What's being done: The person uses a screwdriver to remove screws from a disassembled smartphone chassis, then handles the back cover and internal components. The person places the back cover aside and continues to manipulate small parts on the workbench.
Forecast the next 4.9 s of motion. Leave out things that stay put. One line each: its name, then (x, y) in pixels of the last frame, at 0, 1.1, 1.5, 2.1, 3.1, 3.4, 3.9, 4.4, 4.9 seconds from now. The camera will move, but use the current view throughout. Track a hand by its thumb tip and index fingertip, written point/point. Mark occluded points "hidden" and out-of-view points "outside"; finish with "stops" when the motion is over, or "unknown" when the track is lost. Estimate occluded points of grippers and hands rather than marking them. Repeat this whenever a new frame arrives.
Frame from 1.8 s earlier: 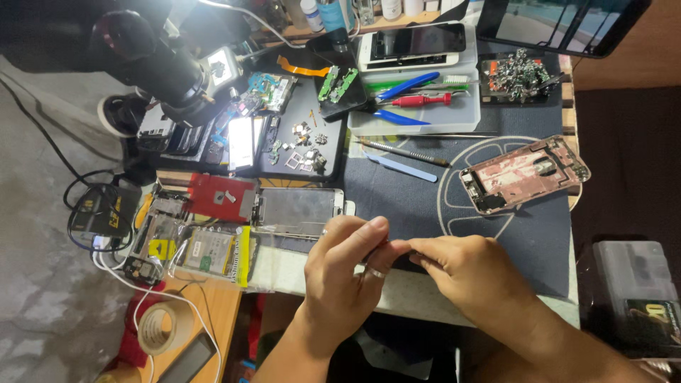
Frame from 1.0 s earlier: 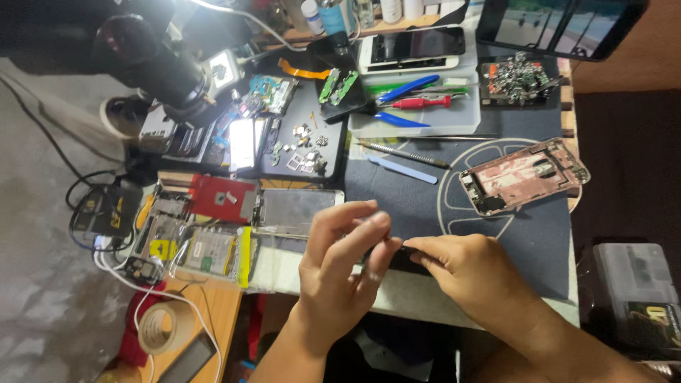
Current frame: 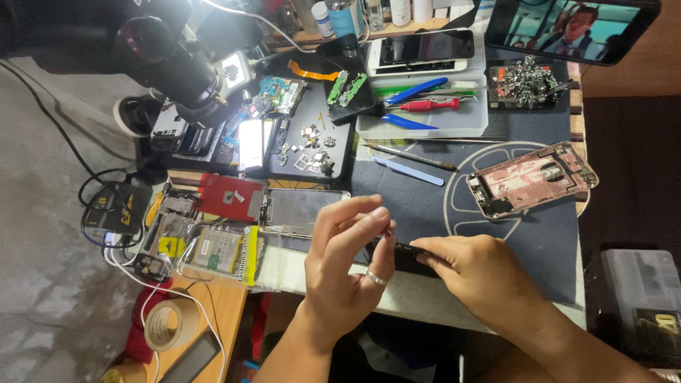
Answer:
precision screwdriver with red cap: (387, 232) (385, 233) (377, 231) (369, 204) (375, 207) (377, 207) (372, 209) (414, 248) (413, 243)
black smartphone chassis: (408, 256) (408, 257) (406, 257) (406, 253) (409, 255) (410, 255) (419, 258) (433, 261) (430, 264)
left hand: (392, 234)/(381, 208) (395, 236)/(379, 210) (395, 233)/(364, 209) (369, 199)/(333, 169) (389, 210)/(346, 182) (389, 209)/(346, 182) (380, 207)/(338, 181) (420, 256)/(392, 239) (418, 246)/(395, 229)
right hand: (425, 259)/(412, 240) (425, 258)/(410, 237) (421, 257)/(410, 235) (412, 260)/(414, 232) (417, 237)/(413, 219) (421, 233)/(417, 219) (467, 276)/(453, 254) (455, 270)/(443, 261) (455, 273)/(441, 258)

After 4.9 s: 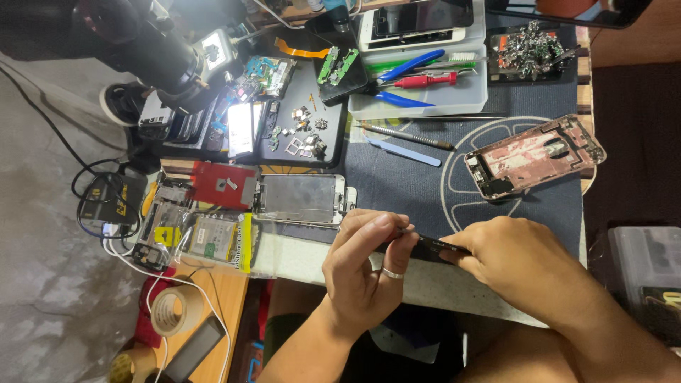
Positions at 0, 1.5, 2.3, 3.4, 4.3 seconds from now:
precision screwdriver with red cap: (403, 230) (412, 230) (422, 223) (413, 225) (416, 227)
left hand: (410, 233)/(382, 216) (416, 232)/(395, 215) (421, 229)/(420, 204) (428, 226)/(414, 201) (420, 230)/(408, 206)

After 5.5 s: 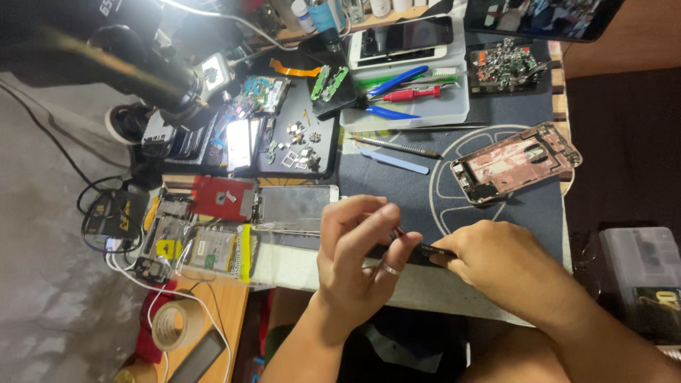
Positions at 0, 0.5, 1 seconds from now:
precision screwdriver with red cap: (399, 231) (392, 225) (366, 207)
left hand: (416, 233)/(391, 204) (411, 232)/(378, 202) (376, 207)/(328, 174)

